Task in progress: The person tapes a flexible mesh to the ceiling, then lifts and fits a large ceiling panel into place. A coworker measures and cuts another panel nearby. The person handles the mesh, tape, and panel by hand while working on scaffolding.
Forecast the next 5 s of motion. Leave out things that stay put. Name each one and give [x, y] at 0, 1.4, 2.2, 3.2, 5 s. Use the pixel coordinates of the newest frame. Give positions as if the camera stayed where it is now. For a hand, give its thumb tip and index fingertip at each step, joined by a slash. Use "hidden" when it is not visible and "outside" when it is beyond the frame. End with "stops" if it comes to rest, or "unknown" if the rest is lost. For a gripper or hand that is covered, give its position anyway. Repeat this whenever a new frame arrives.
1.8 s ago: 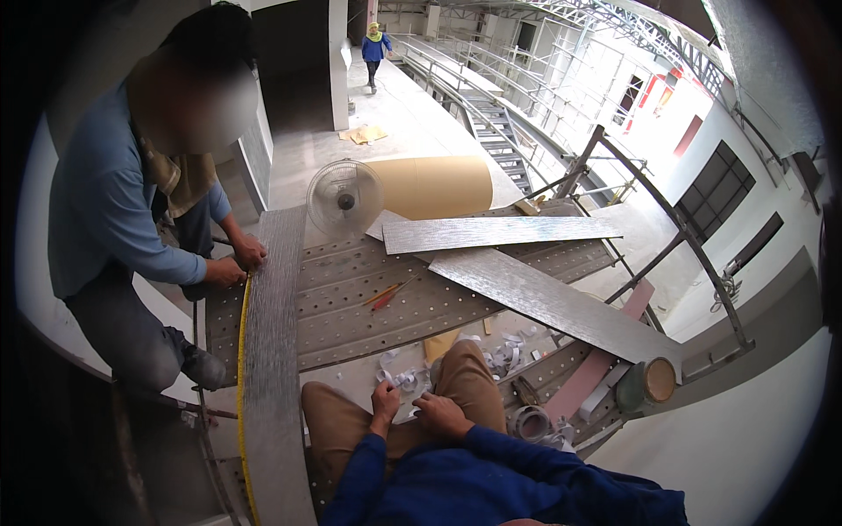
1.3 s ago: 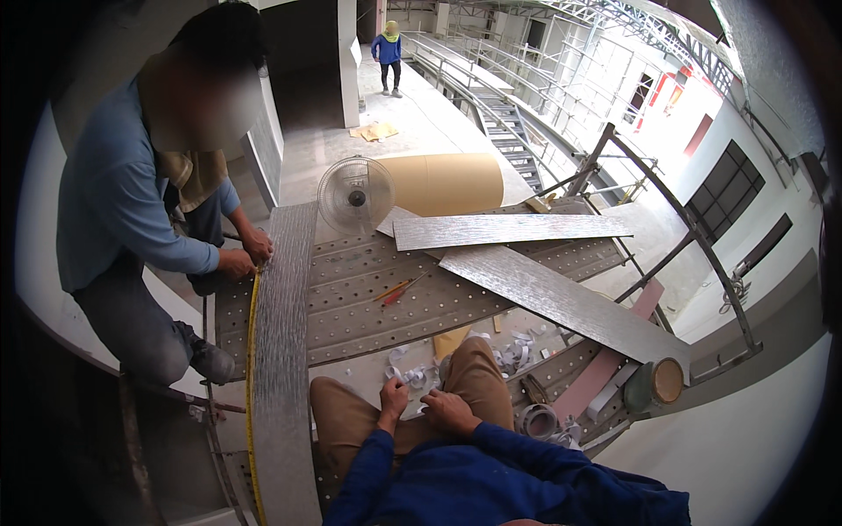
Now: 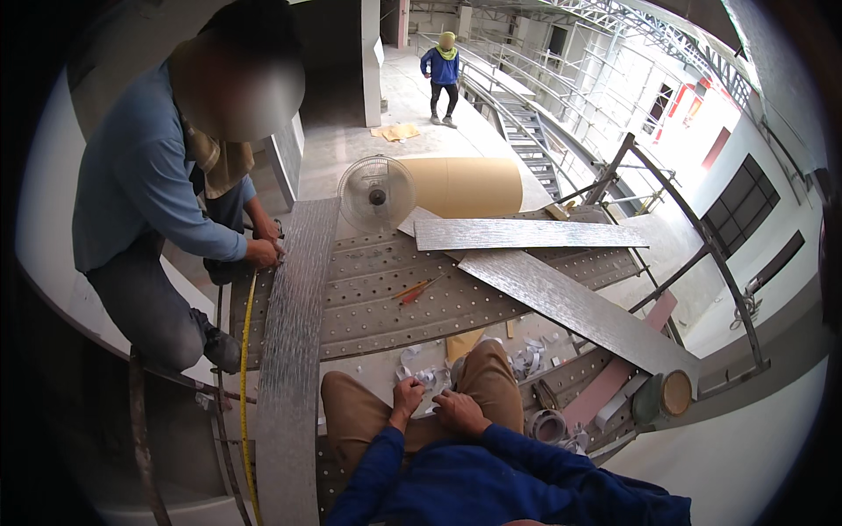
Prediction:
right hand: [436, 411]/[436, 401] [435, 411]/[436, 403] [435, 410]/[436, 404] [435, 411]/[435, 403] [586, 197]/[613, 127]

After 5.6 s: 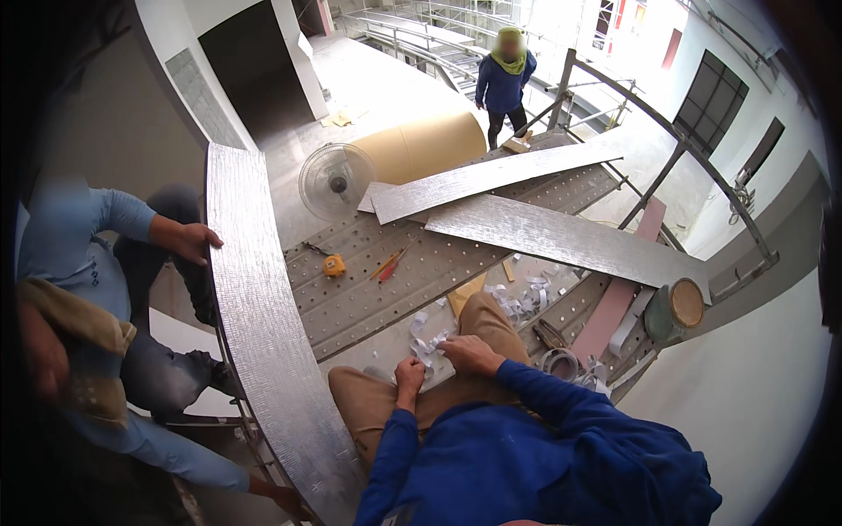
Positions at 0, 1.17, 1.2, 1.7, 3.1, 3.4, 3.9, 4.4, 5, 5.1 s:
right hand: [448, 355]/[442, 347] [475, 251]/[464, 249] [487, 224]/[475, 222] [532, 81]/[520, 75] [438, 364]/[435, 365] stops

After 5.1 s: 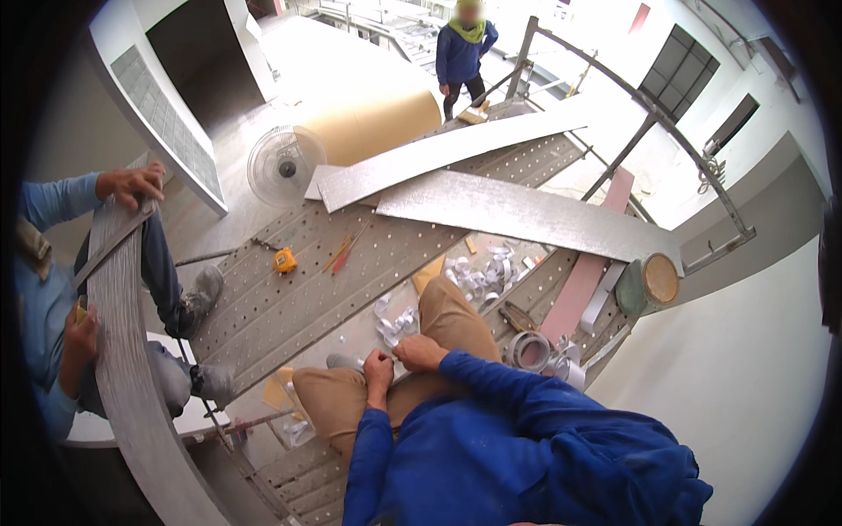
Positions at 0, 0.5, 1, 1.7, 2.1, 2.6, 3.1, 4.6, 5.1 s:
left hand: [385, 357]/[387, 357] [386, 358]/[387, 356] [388, 355]/[387, 355] [386, 356]/[388, 355] [387, 354]/[386, 352] [396, 364]/[395, 363] [405, 363]/[400, 364] [393, 363]/[394, 361] [389, 360]/[390, 358]
right hand: [404, 357]/[405, 357] [405, 357]/[405, 358] [404, 356]/[405, 356] [406, 357]/[407, 356] [406, 357]/[406, 357] [407, 352]/[408, 346] [406, 356]/[407, 344] [404, 360]/[406, 357] [477, 321]/[474, 314]

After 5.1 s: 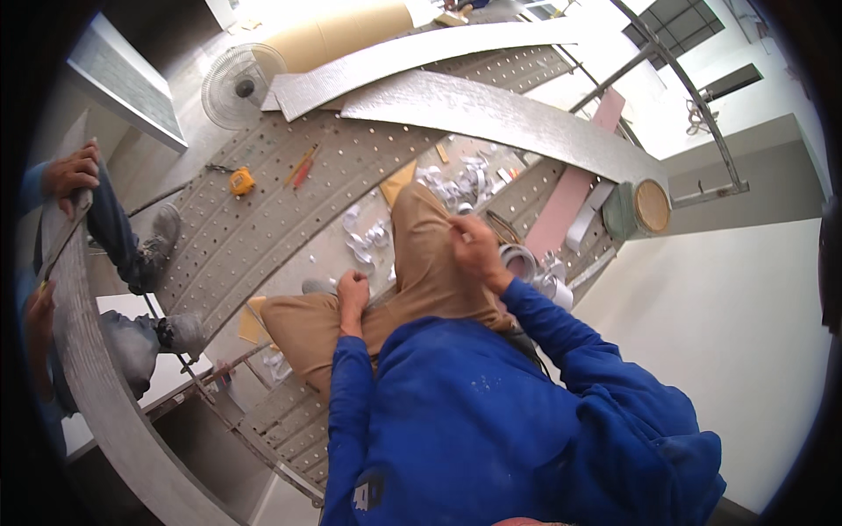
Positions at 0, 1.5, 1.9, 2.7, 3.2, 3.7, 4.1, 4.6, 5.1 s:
roll of foil tape with white backing: [518, 263] [419, 219] [385, 246] [368, 282] [367, 275] [379, 272] [383, 281] [379, 290] [391, 303]
left hand: [361, 279]/[362, 276] [423, 251]/[430, 242] [380, 261]/[388, 250] [361, 287]/[366, 282] [361, 282]/[367, 273] [367, 282]/[378, 265] [364, 291]/[378, 273] [368, 299]/[384, 286] [388, 312]/[394, 300]
right hand: [457, 233]/[453, 224] [430, 242]/[435, 237] [440, 193]/[437, 169] [595, 37]/[591, 27] [455, 139]/[447, 133] [388, 253]/[369, 230] [390, 263]/[378, 253] [393, 266]/[379, 252] [404, 301]/[378, 278]

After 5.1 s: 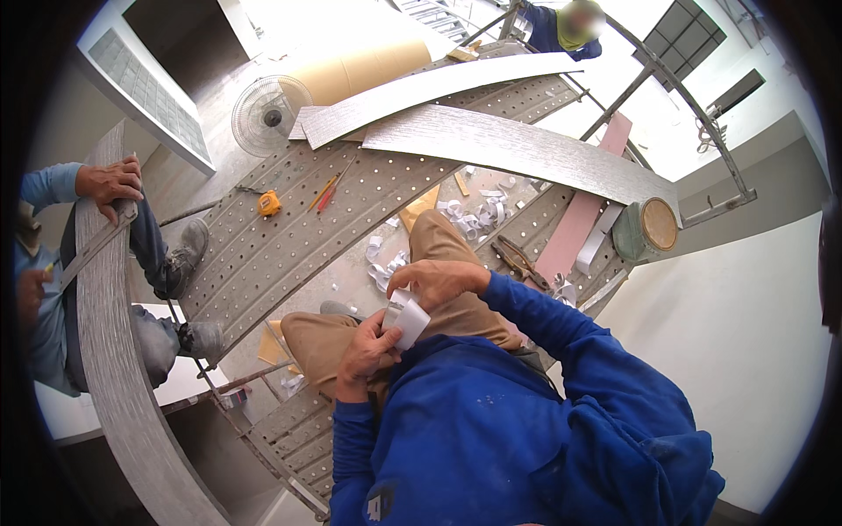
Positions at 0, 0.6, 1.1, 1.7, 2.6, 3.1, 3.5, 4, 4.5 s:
roll of foil tape with white backing: [404, 320] [405, 316] [402, 325] [394, 329] [394, 319] [377, 318] [370, 319] [379, 323] [376, 325]
left hand: [399, 326]/[407, 317] [395, 326]/[404, 312] [398, 328]/[405, 311] [396, 317]/[399, 305] [384, 306]/[391, 296] [380, 315]/[385, 316] [376, 316]/[370, 324] [385, 317]/[379, 328] [382, 310]/[382, 323]
right hand: [415, 317]/[393, 295] [425, 298]/[399, 284] [425, 259]/[399, 255] [437, 204]/[418, 198] [453, 228]/[442, 220] [462, 272]/[444, 244] [462, 288]/[444, 274] [413, 308]/[409, 294] [408, 291]/[409, 289]

